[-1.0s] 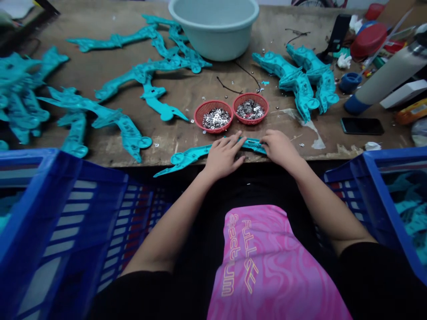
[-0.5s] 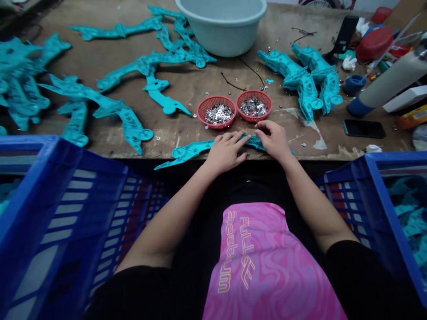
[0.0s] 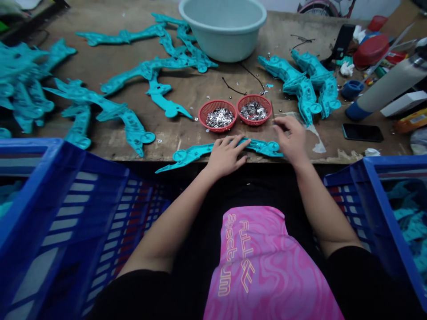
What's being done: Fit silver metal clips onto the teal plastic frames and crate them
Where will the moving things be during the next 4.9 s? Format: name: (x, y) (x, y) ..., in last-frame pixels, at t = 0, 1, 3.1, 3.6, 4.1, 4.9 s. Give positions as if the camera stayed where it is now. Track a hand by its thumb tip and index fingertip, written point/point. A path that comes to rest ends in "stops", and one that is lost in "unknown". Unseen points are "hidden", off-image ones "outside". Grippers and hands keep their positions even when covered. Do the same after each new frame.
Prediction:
teal plastic frame: (217, 147) (230, 146) (258, 86) stops
teal plastic frame: (157, 91) (157, 91) (6, 12) outside (189, 150) (215, 147)
thin metal hand tool: (277, 127) (285, 140) stops
left hand: (247, 156)/(250, 141) (219, 113)/(221, 115) outside unknown
right hand: (274, 128)/(270, 125) (295, 136)/(290, 137) (262, 94)/(263, 87) (213, 165)/(211, 156) (251, 127)/(245, 126) (256, 107)/(251, 106)

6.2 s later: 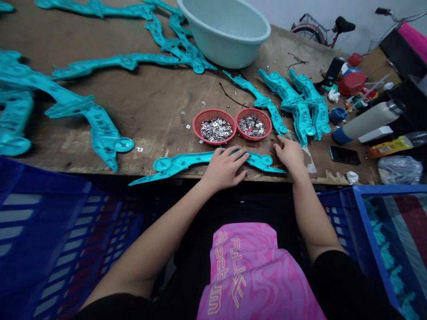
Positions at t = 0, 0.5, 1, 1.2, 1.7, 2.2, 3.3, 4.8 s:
teal plastic frame: (215, 157) (217, 158) (213, 163) (211, 163) (211, 163) (213, 163) (215, 163) (222, 163)
thin metal hand tool: hidden hidden hidden hidden hidden hidden (280, 154) (286, 136)
right hand: (276, 144)/(278, 135) (269, 150)/(268, 151) (251, 154)/(251, 153) (253, 152)/(253, 152) (254, 154)/(246, 152) (253, 156)/(248, 159) (282, 158)/(280, 156) (282, 138)/(281, 140)

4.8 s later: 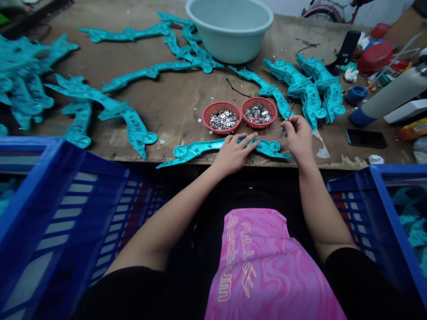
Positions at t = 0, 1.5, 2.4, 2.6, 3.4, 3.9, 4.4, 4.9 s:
teal plastic frame: (223, 144) (212, 148) stops
thin metal hand tool: (289, 118) (286, 143) (300, 148) (300, 148) (300, 148) (300, 148) hidden hidden
small silver metal clip: hidden hidden (249, 125) (248, 126) (255, 128) (260, 129) (263, 133) (264, 139)
right hand: (286, 122)/(284, 124) (291, 137)/(288, 139) (251, 127)/(246, 127) (251, 128)/(245, 128) (258, 130)/(250, 133) (262, 131)/(254, 133) (266, 139)/(258, 138) (268, 143)/(258, 143)

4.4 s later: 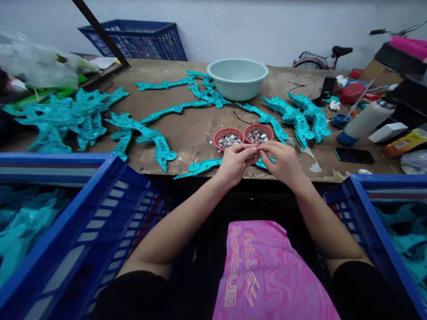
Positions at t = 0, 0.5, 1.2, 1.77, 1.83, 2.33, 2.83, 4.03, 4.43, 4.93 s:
teal plastic frame: (219, 162) (219, 162) (219, 162) (219, 162) (219, 162) (219, 162) (236, 161) (222, 162) stops
small silver metal clip: (258, 148) (259, 152) (257, 152) (259, 153) (259, 153) (254, 155) (253, 153) (247, 158) (248, 162) hidden
left hand: (259, 148)/(257, 147) (262, 152)/(258, 151) (262, 155)/(257, 151) (263, 157)/(259, 153) (263, 157)/(259, 153) (255, 157)/(252, 154) (233, 146)/(239, 143) (246, 171)/(250, 165) stops
right hand: (261, 152)/(255, 152) (262, 154)/(255, 155) (259, 155)/(254, 156) (263, 155)/(258, 158) (263, 155)/(258, 156) (256, 155)/(253, 157) (255, 154)/(251, 156) (250, 157)/(247, 159) (251, 160)/(248, 162) (271, 155)/(265, 152)

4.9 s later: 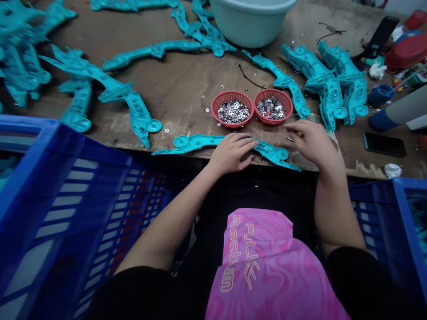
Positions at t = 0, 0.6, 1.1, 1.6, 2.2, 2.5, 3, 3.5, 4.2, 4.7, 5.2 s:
teal plastic frame: (223, 140) (226, 142) (226, 141) (227, 140) (221, 135) (308, 62) (285, 75) stops
teal plastic frame: (117, 90) (117, 90) (117, 90) (117, 90) (117, 90) (117, 90) (117, 90) (124, 90) (235, 146) (240, 145) (240, 143)
thin metal hand tool: (291, 140) (268, 146) (267, 145) (283, 128) (285, 138) (285, 138) (285, 138) (285, 138) (285, 138) (289, 132) (285, 129)
left hand: (252, 156)/(259, 144) (252, 156)/(260, 135) (253, 155)/(260, 138) (252, 153)/(259, 143) (248, 155)/(265, 145) (243, 144)/(253, 138) (172, 77)/(163, 60) (134, 70)/(120, 47) (242, 160)/(230, 139) (246, 159)/(238, 140) (215, 127)/(214, 126)
right hand: (288, 138)/(279, 132) (273, 149)/(269, 149) (274, 150)/(271, 152) (283, 128)/(278, 123) (272, 160)/(266, 136) (305, 98)/(316, 83) (293, 96)/(302, 86) (262, 127)/(263, 112) (284, 157)/(280, 144) (295, 131)/(291, 132) (265, 108)/(266, 108)

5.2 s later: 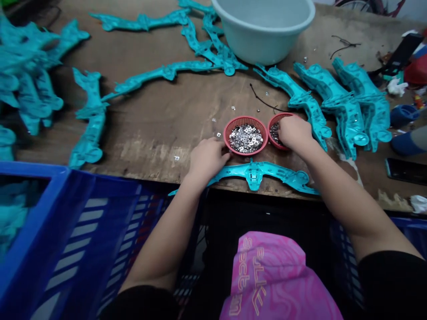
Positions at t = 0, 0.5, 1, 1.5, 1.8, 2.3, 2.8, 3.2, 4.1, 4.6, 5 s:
teal plastic frame: (254, 172) (254, 172) (254, 172) (254, 172) (251, 166) (249, 168) (248, 170) (250, 182) (243, 170) stops
small silver metal clip: hidden hidden (284, 134) (289, 162) (287, 168) (287, 170) (287, 173) (287, 183) (275, 167) hidden hidden
left hand: (228, 153)/(226, 152) (217, 136)/(220, 136) (190, 125)/(190, 124) (219, 169)/(218, 169) (271, 185)/(279, 185) (272, 187)/(277, 184) (269, 185)/(270, 187) (289, 185)/(278, 176) (270, 182)/(275, 175) (271, 182)/(276, 173) (271, 182)/(271, 174)
right hand: (279, 131)/(280, 130) (283, 133)/(285, 131) (285, 136)/(284, 133) (290, 163)/(286, 160) (290, 170)/(283, 169) (291, 170)/(285, 168) (291, 174)/(281, 170) (288, 187)/(281, 179) (280, 170)/(274, 172) (304, 162)/(296, 157) (317, 170)/(314, 164)

